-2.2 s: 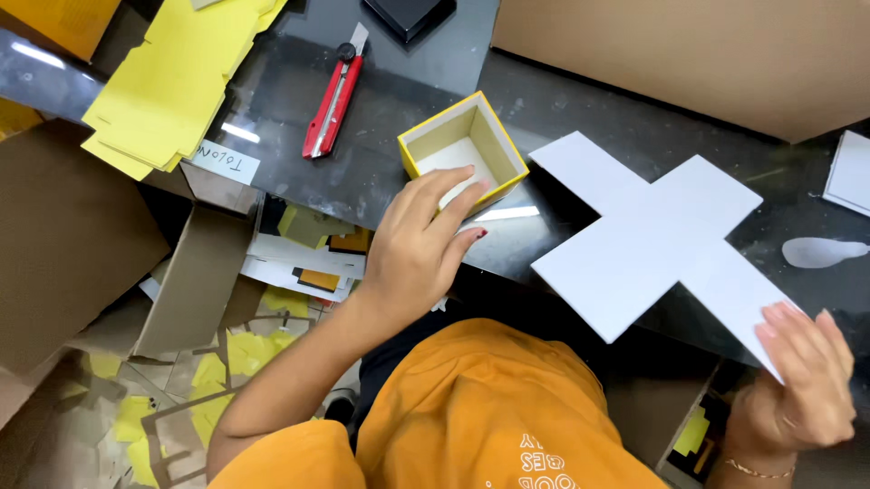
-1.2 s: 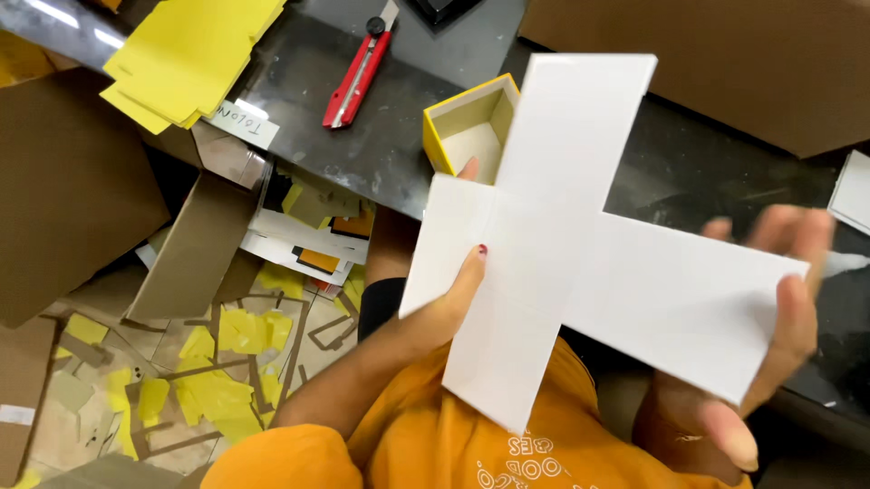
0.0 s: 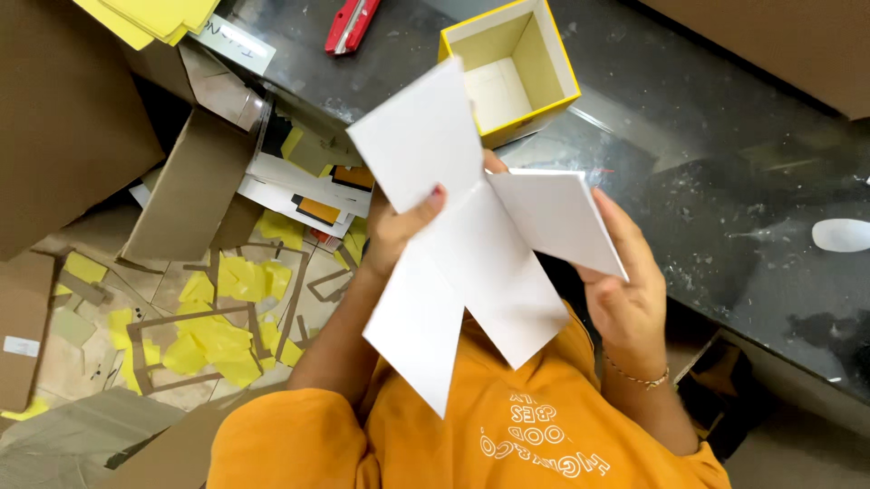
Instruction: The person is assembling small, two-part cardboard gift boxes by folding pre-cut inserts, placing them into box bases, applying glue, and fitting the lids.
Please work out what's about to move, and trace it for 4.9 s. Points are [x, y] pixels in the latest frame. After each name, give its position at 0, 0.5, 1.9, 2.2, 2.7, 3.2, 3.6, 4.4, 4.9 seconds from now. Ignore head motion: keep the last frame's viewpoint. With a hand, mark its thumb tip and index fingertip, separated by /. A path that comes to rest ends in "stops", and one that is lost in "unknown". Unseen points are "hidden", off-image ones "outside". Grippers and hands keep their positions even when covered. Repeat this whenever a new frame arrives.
yellow box base: [508, 75] [508, 75] [508, 75] [508, 75] [508, 75] [508, 75] [510, 112] [527, 141] [530, 136]
white folding cardboard insert: [462, 238] [482, 221] [601, 263] [589, 223] [595, 175] [545, 20] [529, 31] [548, 63] [573, 58]
left hand: [471, 213]/[508, 167] [395, 173]/[434, 165] [560, 350]/[512, 158] [566, 310]/[466, 138] [525, 265]/[444, 82] [510, 91]/outside [520, 106]/outside [510, 185]/[446, 34] [547, 154]/[463, 6]
right hand: [598, 278]/[611, 202] [539, 346]/[655, 196] [569, 305]/[646, 241] [564, 320]/[670, 215] [590, 294]/[714, 124] [564, 78]/outside [560, 89]/outside [581, 137]/[618, 118] [624, 112]/[650, 102]

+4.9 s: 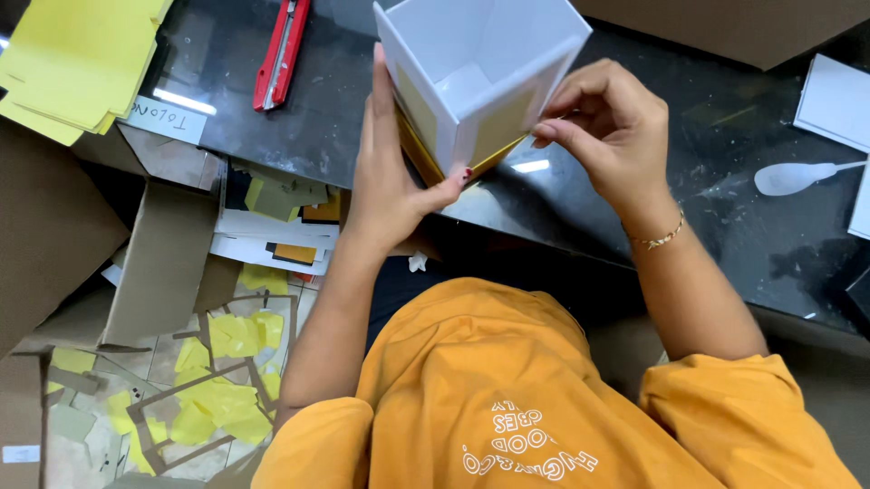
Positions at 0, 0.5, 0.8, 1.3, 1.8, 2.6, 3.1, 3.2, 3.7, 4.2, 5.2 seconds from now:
yellow box base: [459, 152] [448, 144] [454, 133] [491, 136] [527, 115] [533, 122] [539, 150] stops
white folding cardboard insert: [478, 75] [480, 64] [486, 68] [542, 78] [547, 67] [594, 71] [582, 107] [581, 113] [559, 137] [550, 156] [571, 105]
black lid with gold lettering: [862, 292] [862, 292] [862, 292] [862, 292] [862, 292] [862, 292] [862, 292] [862, 292] [862, 292] [862, 292] outside
left hand: [479, 167]/[361, 50] [513, 170]/[393, 74] [505, 132]/[392, 78] [478, 147]/[428, 61] [546, 142]/[445, 24] [542, 170]/[469, 88] [567, 27]/[549, 46] [561, 37]/[549, 56] [538, 84]/[575, 0] [515, 125]/[548, 46] [567, 171]/[556, 157]
right hand: [541, 112]/[562, 99] [487, 141]/[550, 1] [485, 134]/[561, 6] [553, 138]/[561, 60] [508, 132]/[670, 29] [594, 146]/[654, 40] [613, 58]/[638, 44] [613, 60]/[634, 42] [565, 95]/[563, 18] [576, 125]/[547, 52] outside

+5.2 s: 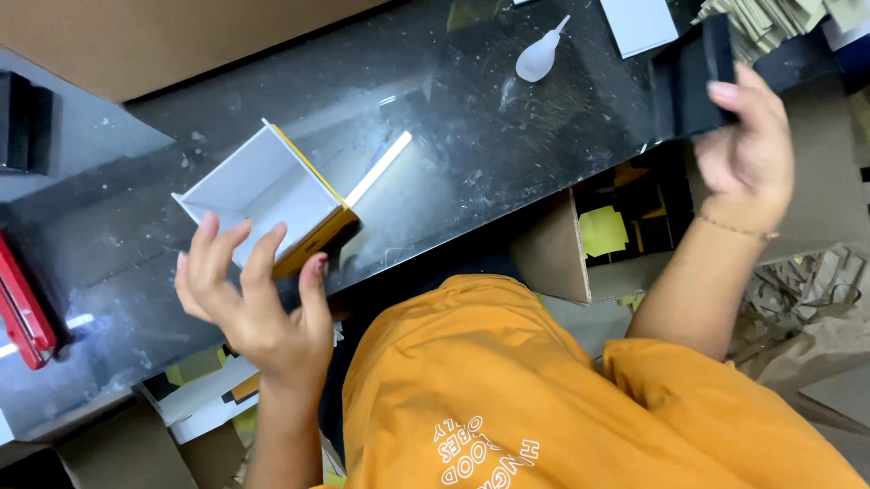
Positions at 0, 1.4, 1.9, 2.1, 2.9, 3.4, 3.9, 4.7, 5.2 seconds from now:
yellow box base: [279, 211] [287, 221] [306, 218] [301, 215] [212, 198] [200, 228] [200, 228] [295, 220] [261, 163]
white folding cardboard insert: [261, 194] [285, 211] [299, 217] hidden hidden hidden hidden [290, 215] [254, 146]
black lid with gold lettering: [693, 79] [289, 145] [316, 174] [327, 168] [295, 214] [222, 213] [225, 200] [257, 157] [319, 85]
left hand: [311, 247]/[294, 240] [337, 271]/[177, 209] [371, 234]/[237, 201] [369, 243]/[227, 192] [237, 203]/[199, 154] [388, 223]/[386, 76] [382, 239]/[346, 123] [352, 250]/[229, 182] [290, 246]/[137, 222]
right hand: [691, 94]/[707, 67] [291, 192]/[230, 90] [357, 251]/[264, 126] [373, 248]/[284, 129] [259, 118]/[274, 128] [246, 203]/[231, 180] [240, 169]/[204, 172] [301, 263]/[252, 208] [395, 105]/[386, 46]

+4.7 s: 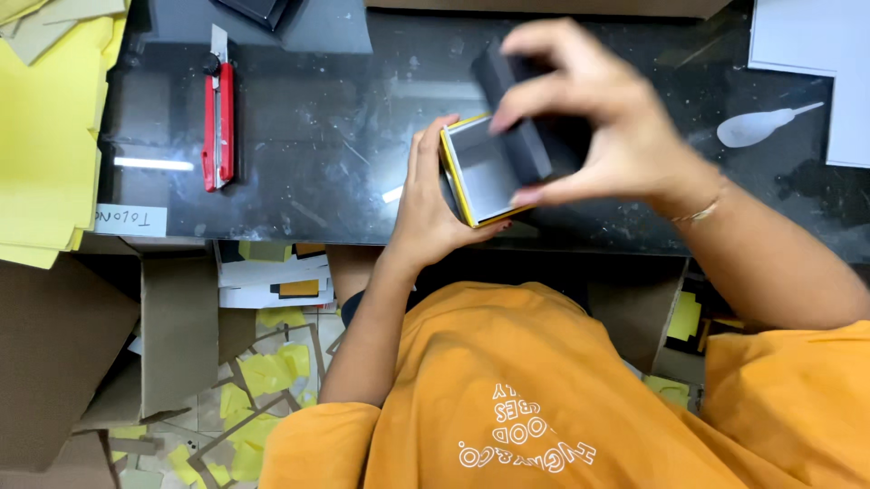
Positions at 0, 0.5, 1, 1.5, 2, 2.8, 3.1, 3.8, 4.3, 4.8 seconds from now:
yellow box base: [489, 174] [499, 115] [499, 115] [469, 126] [459, 142] [459, 119] [462, 119] [472, 125] [490, 137] [462, 158]
white folding cardboard insert: [489, 168] [502, 97] [502, 97] [480, 97] [471, 95] [453, 96] [459, 101] [474, 109] [497, 121] [469, 136]
black lid with gold lettering: [533, 111] [626, 81] stops
translucent glue bottle: [749, 129] [749, 129] [756, 126] [685, 110] [516, 133] [510, 120] [635, 79] [633, 108] [632, 110] [633, 124]
left hand: [513, 222]/[448, 116] [498, 196]/[387, 117] [484, 87]/outside [493, 165]/[458, 7] [472, 125]/[458, 18] [466, 171]/[447, 133] [424, 171]/[447, 165] [446, 180]/[462, 171] [447, 166]/[454, 180] [507, 197]/[451, 18]
right hand: [508, 214]/[495, 150] [616, 115]/[644, 61] [732, 114]/[788, 91] [676, 116]/[689, 78] [550, 120]/[537, 114] [531, 101]/[538, 119] [625, 88]/[624, 65] [645, 110]/[640, 89] [645, 113]/[638, 94] [646, 131]/[640, 107]

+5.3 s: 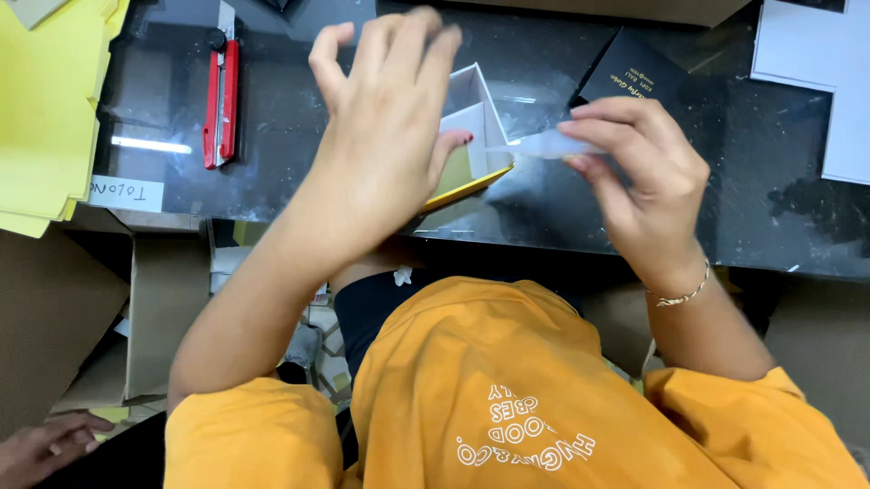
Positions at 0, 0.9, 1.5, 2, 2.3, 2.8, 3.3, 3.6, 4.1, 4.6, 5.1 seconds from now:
yellow box base: [459, 153] [446, 153] [441, 133] [446, 121] [447, 119] [453, 124] [485, 118] [484, 119] [493, 152] [505, 150] [474, 147]
white folding cardboard insert: [464, 125] [448, 122] [441, 119] [447, 103] [450, 100] [455, 110] [491, 102] [489, 98] [498, 137] [513, 127] [479, 132]
translucent glue bottle: [555, 144] [695, 132] [762, 127] [768, 145] [770, 143] [780, 153] [775, 160] stops
left hand: [465, 148]/[454, 34] [450, 204]/[416, 141] [413, 180]/[428, 197] [453, 166]/[474, 174] [471, 158]/[479, 169] [475, 194]/[378, 63] [504, 183]/[420, 64] [510, 180]/[424, 67] [523, 231]/[398, 161] [523, 200]/[435, 133] [521, 217]/[392, 162]
right hand: [574, 139]/[571, 125] [486, 162]/[485, 159] [748, 142]/[751, 109] [748, 166]/[784, 130] [755, 158]/[788, 144] [756, 162]/[786, 143] [505, 172]/[506, 111] [499, 175]/[510, 163] [527, 133]/[488, 124] [473, 214]/[512, 196] [614, 9]/[610, 14]

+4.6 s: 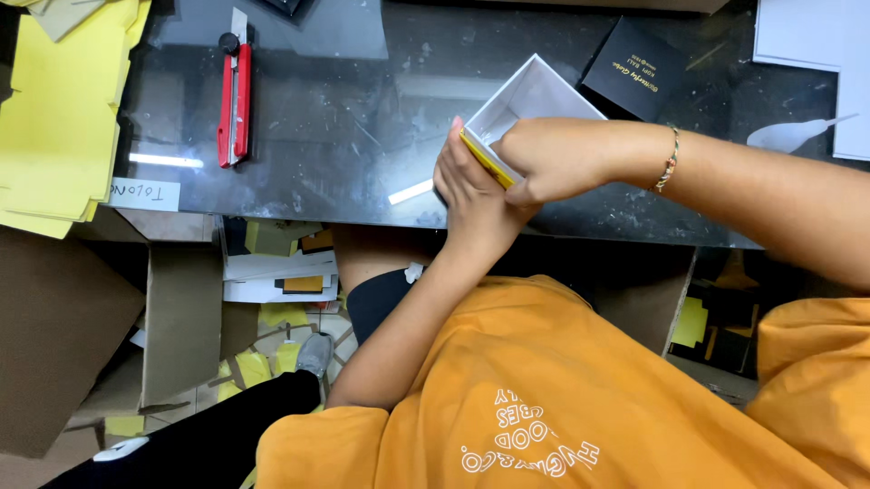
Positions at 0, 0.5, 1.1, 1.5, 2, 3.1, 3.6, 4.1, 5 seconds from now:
yellow box base: [523, 136] [494, 130] [494, 95] [494, 95] [494, 95] [494, 95] [494, 95] [494, 95] [535, 168]
white folding cardboard insert: [530, 113] [498, 116] [501, 83] [501, 83] [501, 83] [501, 83] [501, 83] [501, 83] [548, 171]
black lid with gold lettering: [632, 71] [632, 71] [656, 69] [724, 54] [724, 54] [724, 54] [724, 54] [724, 54] hidden
black lid with gold lettering: [285, 5] [285, 5] [285, 5] outside outside [489, 189] [516, 196] [530, 192] [553, 100]
left hand: [540, 188]/[453, 123] [541, 203]/[412, 151] [463, 181]/[389, 139] outside [301, 38]/[304, 24] [415, 190]/[454, 176] [442, 201]/[457, 224] [523, 279]/[534, 275] [545, 224]/[472, 110]
right hand: [493, 202]/[530, 183] outside [638, 98]/[660, 30] [648, 97]/[656, 71] [667, 102]/[665, 92] [590, 220]/[587, 186] [560, 241]/[559, 192] [546, 309]/[563, 166] [606, 160]/[541, 72]

